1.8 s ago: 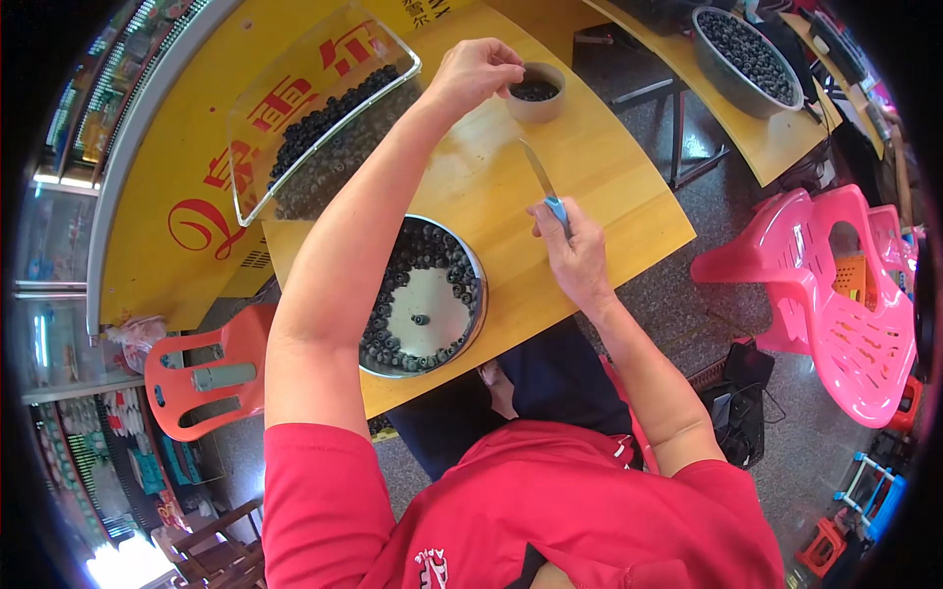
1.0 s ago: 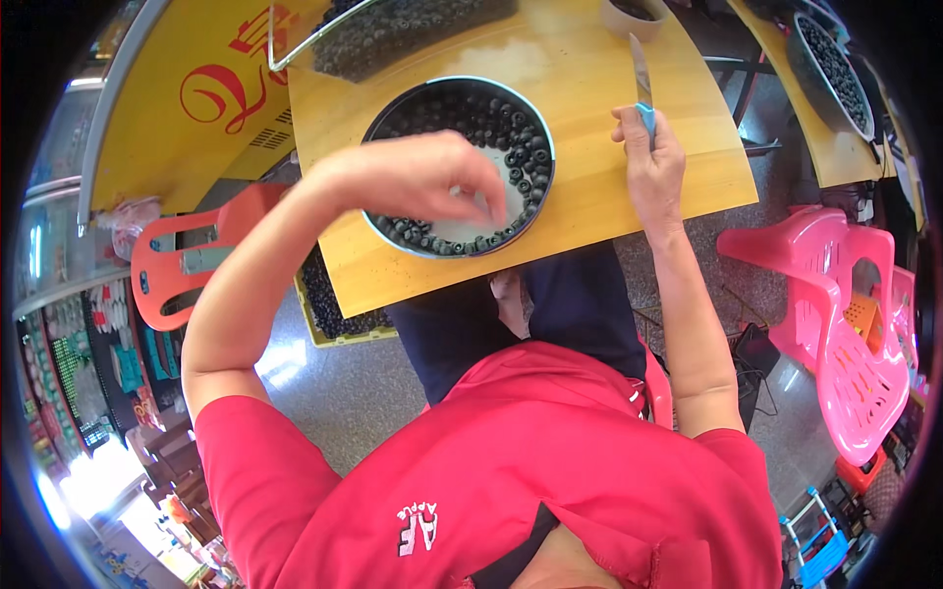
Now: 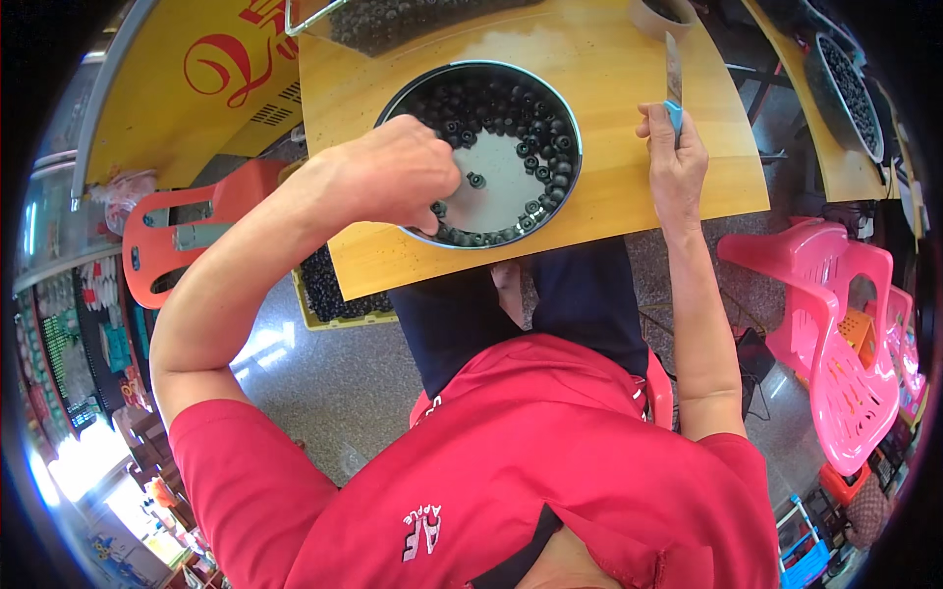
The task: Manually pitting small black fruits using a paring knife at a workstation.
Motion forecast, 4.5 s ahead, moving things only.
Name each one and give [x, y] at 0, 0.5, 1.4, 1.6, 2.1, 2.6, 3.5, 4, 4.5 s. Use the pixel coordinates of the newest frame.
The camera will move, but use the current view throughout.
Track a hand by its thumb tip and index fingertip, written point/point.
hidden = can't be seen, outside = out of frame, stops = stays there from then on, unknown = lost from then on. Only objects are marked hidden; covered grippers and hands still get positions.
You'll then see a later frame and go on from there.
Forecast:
blue-handled paring knife: [675, 99] [675, 99] [678, 99] [677, 100] [678, 99] [672, 96] [524, 127] [517, 140] [507, 147]
small black fruit: hidden hidden hidden hidden hidden [468, 141] [468, 199] [465, 203] [457, 203]
left hand: [427, 211]/[415, 186] [484, 221]/[531, 194] [504, 240]/[530, 233] [491, 212]/[510, 205] [434, 149]/[437, 139] [478, 157]/[476, 137] [487, 217]/[457, 137] [469, 220]/[464, 196] [465, 219]/[461, 188]
right hand: [652, 109]/[641, 110] [654, 109]/[643, 111] [657, 112]/[644, 110] [655, 111]/[642, 109] [656, 110]/[643, 113] [651, 107]/[641, 108] [485, 189]/[487, 178] [488, 196]/[482, 197] [474, 208]/[470, 199]

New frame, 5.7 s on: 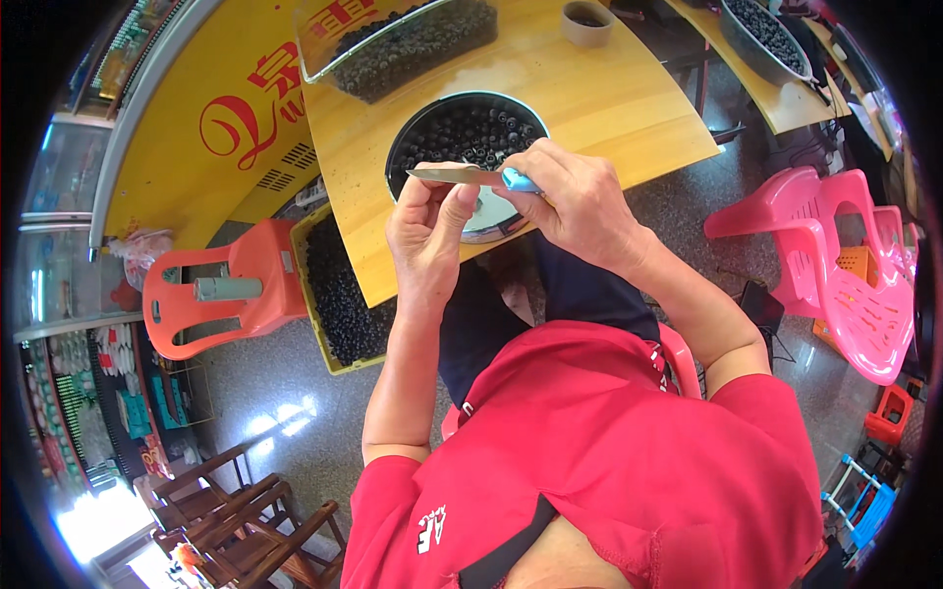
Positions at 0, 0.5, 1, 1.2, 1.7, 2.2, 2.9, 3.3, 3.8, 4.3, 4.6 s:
blue-handled paring knife: [486, 178] [488, 179] [499, 135] [486, 128] [533, 104] [554, 112] [537, 114] [517, 111] [515, 111] [524, 109] [492, 162]
small black fruit: [471, 181] [473, 184] [473, 177] [468, 174] [400, 177] hidden hidden hidden hidden hidden hidden
left hand: [471, 183]/[470, 170] [473, 188]/[471, 173] [471, 192]/[469, 176] [475, 190]/[467, 170] [377, 150]/[392, 153] [480, 207]/[468, 194] [490, 176]/[488, 156] [486, 171]/[480, 151] [494, 178]/[487, 160] [480, 177]/[482, 164] [472, 175]/[471, 166]
right hand: [510, 189]/[517, 167] [514, 187]/[517, 167] [498, 167]/[508, 174] [482, 160]/[484, 186] [521, 128]/[515, 157] [545, 134]/[537, 159] [526, 141]/[520, 153] [497, 154]/[495, 157] [497, 156]/[500, 167] [506, 148]/[500, 151] [511, 176]/[517, 162]

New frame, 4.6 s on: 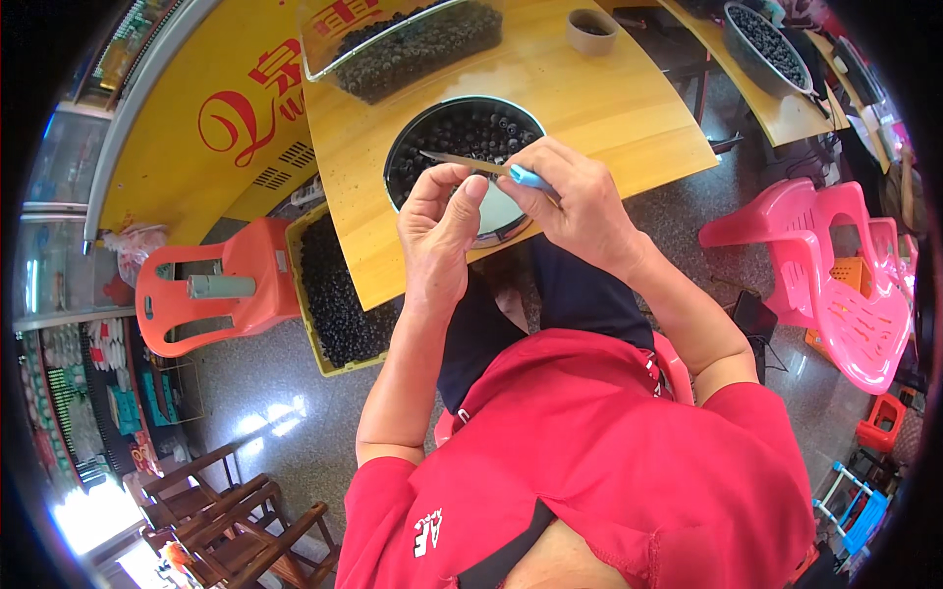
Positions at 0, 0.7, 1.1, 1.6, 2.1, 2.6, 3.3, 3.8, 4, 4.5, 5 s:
blue-handled paring knife: [494, 168] [492, 184] [531, 132] [538, 136] [525, 123] [524, 117] [505, 120] [507, 117] [479, 177] [485, 178] [490, 156]
small black fruit: [480, 174] [480, 187] [395, 210] hidden hidden hidden hidden hidden hidden hidden hidden
small black fruit: hidden hidden hidden hidden [475, 155] [476, 159] [482, 167] [474, 170] [466, 176] [470, 182] [473, 181]
left hand: [473, 181]/[472, 172] [476, 191]/[473, 180] [365, 196]/[399, 198] [453, 194]/[439, 186] [471, 162]/[478, 151] [487, 173]/[483, 156] [482, 184]/[477, 169] [471, 181]/[470, 169] [462, 184]/[463, 170] [469, 187]/[466, 176] [472, 190]/[469, 181]
right hand: [512, 183]/[518, 168] [517, 189]/[517, 173] [540, 149]/[549, 137] [543, 154]/[551, 144] [520, 144]/[506, 157] [503, 140]/[493, 147] [491, 154]/[486, 158] [500, 154]/[487, 160] [498, 185]/[502, 167] [508, 188]/[510, 166] [509, 177]/[512, 159]

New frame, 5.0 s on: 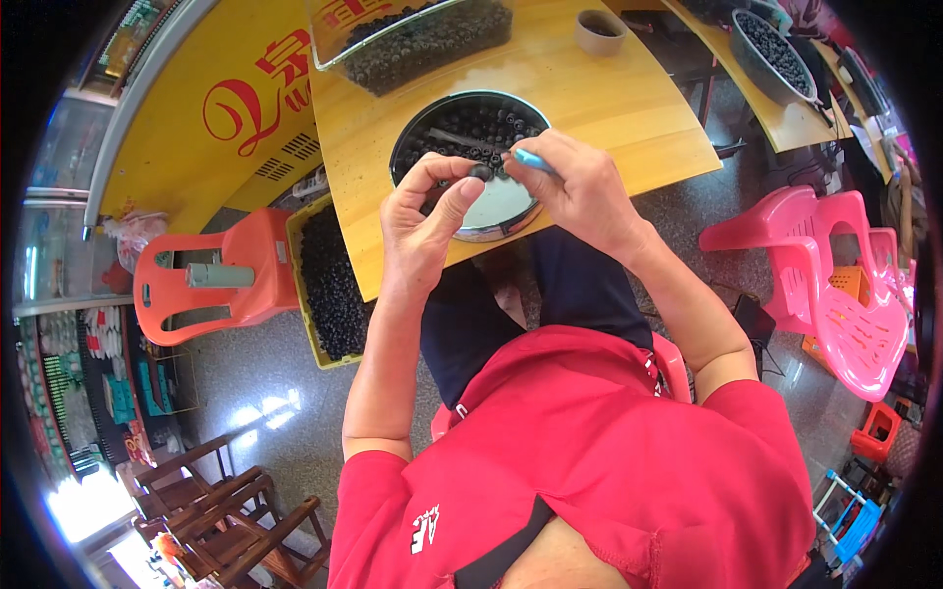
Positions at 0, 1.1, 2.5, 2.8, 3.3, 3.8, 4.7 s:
blue-handled paring knife: [498, 150] [484, 176] [604, 106] [601, 103] [614, 101] [497, 108] [499, 95]
small black fruit: hidden hidden hidden hidden [466, 163] [468, 142] [475, 138]
left hand: [479, 183]/[476, 174] [465, 184]/[465, 173] [301, 256]/[299, 242] [453, 173]/[458, 163] [471, 175]/[467, 163] [462, 150]/[466, 138] [472, 147]/[474, 140]
right hand: [516, 172]/[519, 154] [502, 188]/[507, 170] [597, 116]/[595, 121] [592, 114]/[586, 121] [599, 112]/[589, 121] [496, 138]/[496, 145] [500, 130]/[488, 130]

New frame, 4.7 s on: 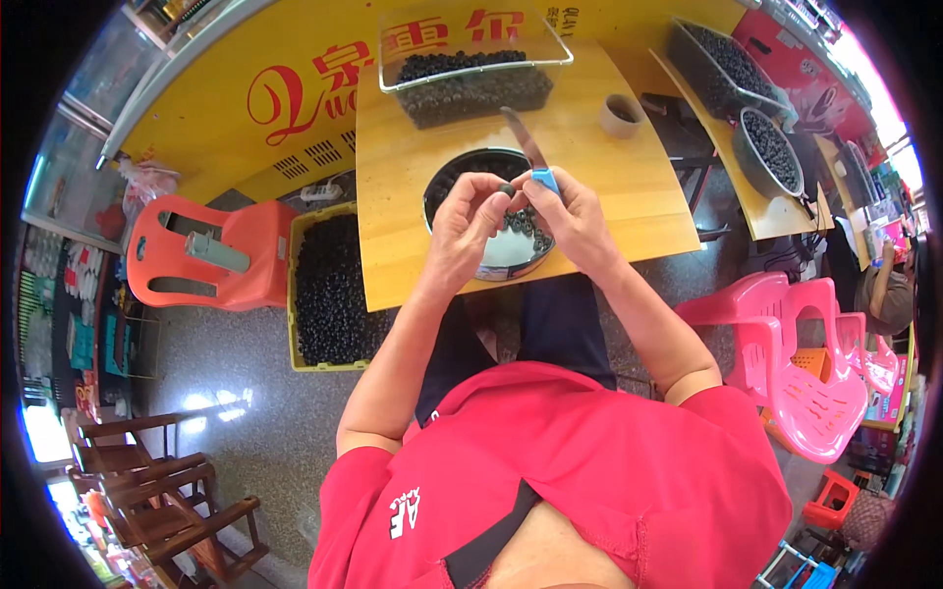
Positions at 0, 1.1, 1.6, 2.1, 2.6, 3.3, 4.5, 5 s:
blue-handled paring knife: [535, 159] [528, 169] [558, 163] [609, 178] [564, 173] [545, 165] [514, 207] [522, 188]
small black fruit: hidden hidden hidden hidden [526, 207] [507, 200] [504, 205] [503, 216]
left hand: [504, 197]/[505, 191] [505, 203]/[507, 195] [478, 193]/[493, 194] [501, 227]/[497, 215] [526, 219]/[530, 201] [510, 211]/[505, 199] [498, 209]/[500, 200] [498, 222]/[501, 214]
right hand: [529, 188]/[518, 186] [525, 194]/[527, 203] [549, 185]/[536, 203] [608, 189]/[574, 197] [545, 196]/[541, 203] [522, 192]/[522, 200] [528, 220]/[536, 209] [531, 209]/[537, 204]

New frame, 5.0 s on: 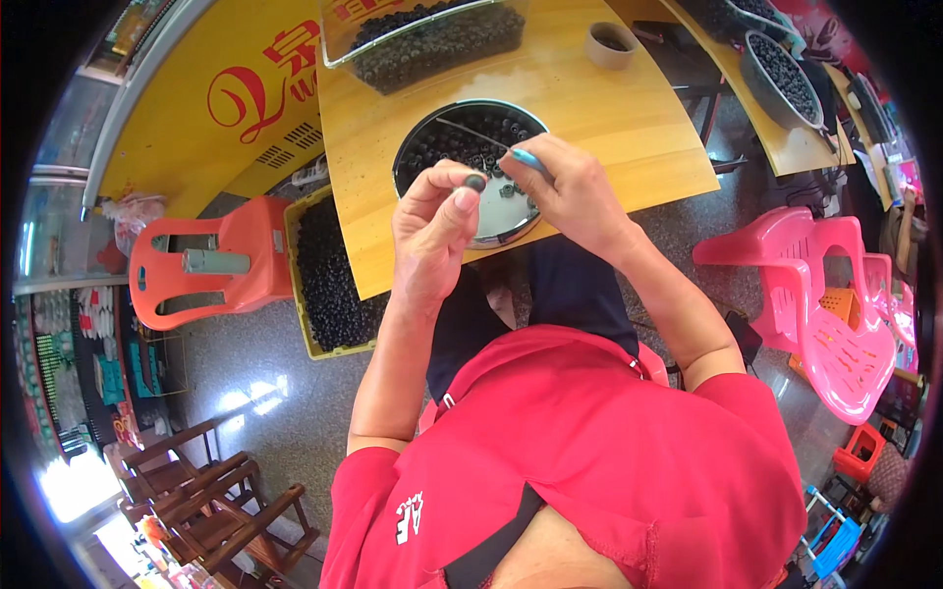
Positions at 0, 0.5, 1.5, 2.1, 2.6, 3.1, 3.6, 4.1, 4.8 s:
blue-handled paring knife: [498, 144] [515, 129] [550, 124] [529, 119] [529, 118] [499, 166] [508, 142] [514, 134] [590, 115]
small black fruit: [474, 184] [459, 170] hidden hidden hidden hidden hidden hidden hidden
small black fruit: hidden hidden [495, 145] [498, 153] [497, 165] [487, 169] [487, 174] [490, 165] hidden
left hand: [468, 192]/[471, 181] [450, 178]/[460, 168] [481, 142]/[485, 140] [500, 166]/[496, 145] [496, 175]/[497, 158] [484, 173]/[485, 166] [485, 187]/[486, 170] [488, 181]/[494, 164] [490, 160]/[502, 162]
right hand: [512, 167]/[518, 159] [509, 159]/[501, 171] [529, 151]/[519, 153] [506, 155]/[504, 153] [511, 150]/[507, 151] [518, 178]/[518, 161] [502, 174]/[510, 182] [508, 162]/[501, 179] [578, 130]/[563, 152]

